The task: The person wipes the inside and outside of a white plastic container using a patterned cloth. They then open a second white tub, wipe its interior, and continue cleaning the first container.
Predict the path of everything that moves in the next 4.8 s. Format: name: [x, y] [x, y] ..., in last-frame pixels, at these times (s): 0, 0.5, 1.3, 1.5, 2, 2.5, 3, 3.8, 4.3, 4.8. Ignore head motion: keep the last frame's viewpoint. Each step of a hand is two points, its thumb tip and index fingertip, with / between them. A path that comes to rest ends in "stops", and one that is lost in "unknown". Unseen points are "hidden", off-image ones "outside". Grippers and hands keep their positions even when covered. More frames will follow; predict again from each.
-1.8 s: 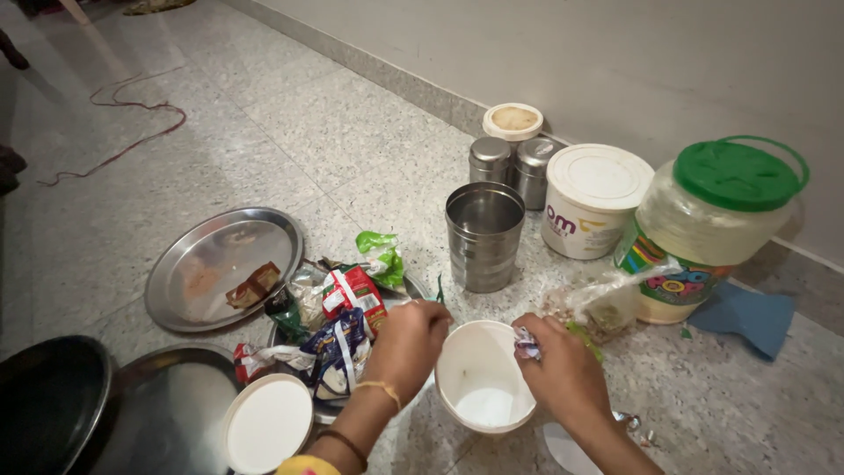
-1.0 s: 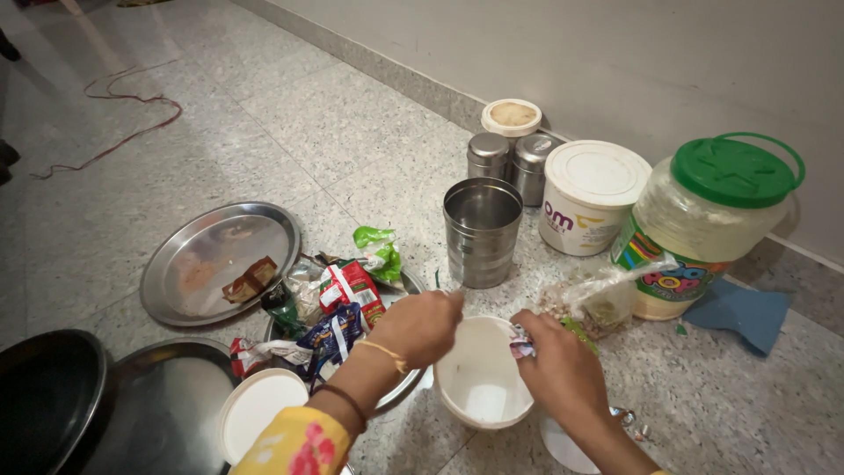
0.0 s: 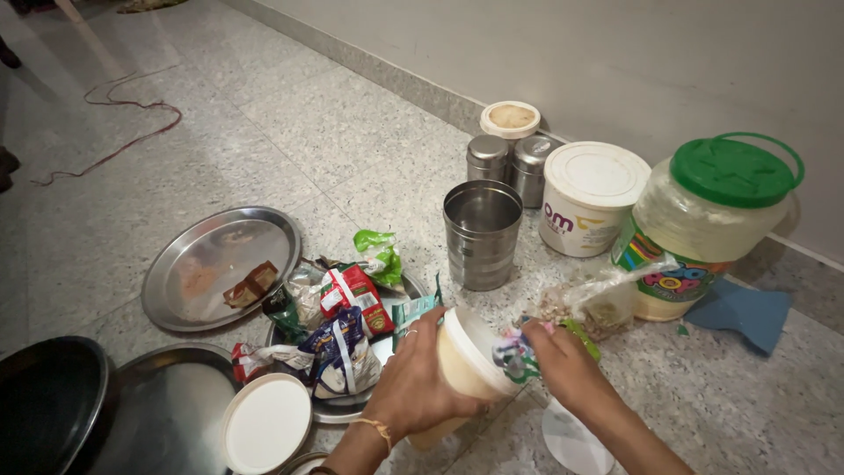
white plastic container: [464, 369] [446, 370] [436, 360] [435, 359] [437, 361] [436, 367] [465, 416] [509, 397] [505, 382] [500, 381]
green and white patterned cloth: [516, 354] [517, 360] [524, 369] [518, 375] [525, 367] [547, 368] [543, 368] [517, 368] [509, 352] [520, 346]
left hand: [481, 410]/[438, 306] [483, 424]/[458, 320] [459, 402]/[461, 313] [455, 404]/[462, 313] [452, 392]/[471, 318] [466, 419]/[454, 319] [476, 378]/[422, 354] [454, 359]/[469, 361] [449, 348]/[466, 352] [445, 348]/[463, 346]
right hand: [532, 323]/[525, 346] [522, 313]/[511, 329] [513, 342]/[498, 337] [499, 344]/[495, 347] [506, 345]/[508, 341] [538, 335]/[535, 344] [539, 321]/[542, 342] [461, 410]/[470, 356] [479, 397]/[466, 341] [477, 425]/[459, 331]

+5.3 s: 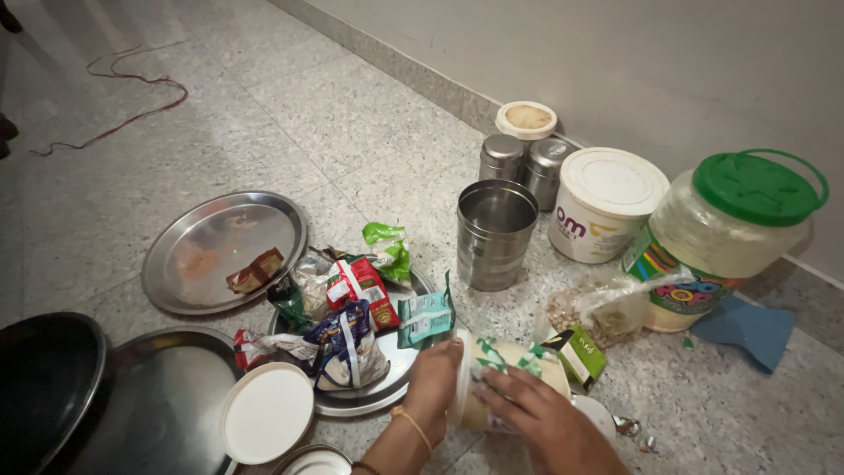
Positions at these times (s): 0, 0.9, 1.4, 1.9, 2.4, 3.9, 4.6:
white plastic container: [509, 384] [514, 373] [507, 376] [504, 361] [504, 374] [510, 403] [478, 357]
green and white patterned cloth: [505, 368] [471, 365] [467, 325] [461, 366] [469, 338] [469, 338] [502, 346]
left hand: [458, 343]/[477, 350] [459, 346]/[473, 353] [468, 402]/[477, 382] [460, 382]/[461, 372] [465, 399]/[456, 385] [470, 439]/[455, 420] [485, 382]/[475, 368]
right hand: [523, 426]/[483, 386] [483, 390]/[474, 360] [472, 329]/[481, 311] [464, 385]/[465, 365] [467, 345]/[475, 332] [482, 330]/[488, 336] [513, 344]/[511, 321]

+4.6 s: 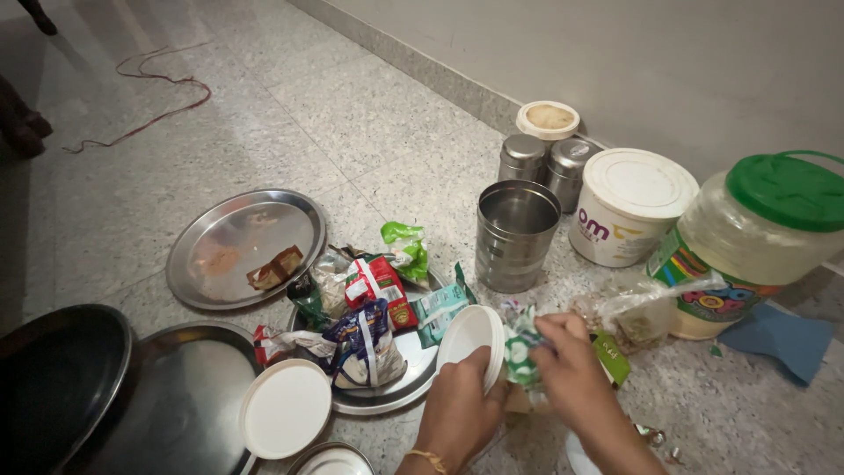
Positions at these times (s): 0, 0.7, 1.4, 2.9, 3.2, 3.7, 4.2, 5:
white plastic container: [496, 359] [499, 360] [485, 360] [493, 357] [491, 353] [479, 350] [482, 348] [491, 348]
green and white patterned cloth: [521, 348] [536, 344] [537, 351] [551, 341] [541, 365] [513, 385] [544, 397] [544, 348]
left hand: [503, 385]/[493, 370] [519, 381]/[523, 364] [504, 348]/[498, 355] [518, 343]/[519, 345] [512, 335]/[516, 336] [504, 321]/[500, 328] [512, 321]/[507, 322] [522, 320]/[523, 335]
right hand: [532, 347]/[530, 323] [541, 345]/[528, 315] [537, 345]/[534, 319] [563, 346]/[546, 317] [556, 377]/[543, 341] [529, 398]/[512, 368] [550, 392]/[550, 378] [541, 341]/[551, 327]

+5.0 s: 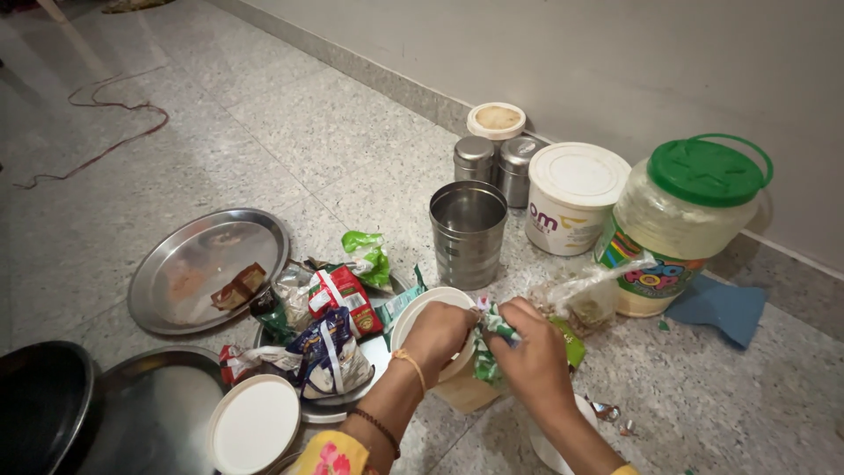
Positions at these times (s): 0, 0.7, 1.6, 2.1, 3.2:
white plastic container: [447, 346] [448, 350] [454, 350] [466, 370] [478, 392]
green and white patterned cloth: [492, 340] [508, 370] [544, 429] [562, 403] [533, 371]
left hand: [474, 316]/[477, 331] [483, 323]/[480, 337] [496, 326]/[460, 305] [486, 321]/[488, 329] [471, 341]/[472, 337]
right hand: [488, 334]/[497, 320] [497, 326]/[497, 333] [531, 392]/[522, 396] [553, 373]/[541, 367] [504, 344]/[518, 338]

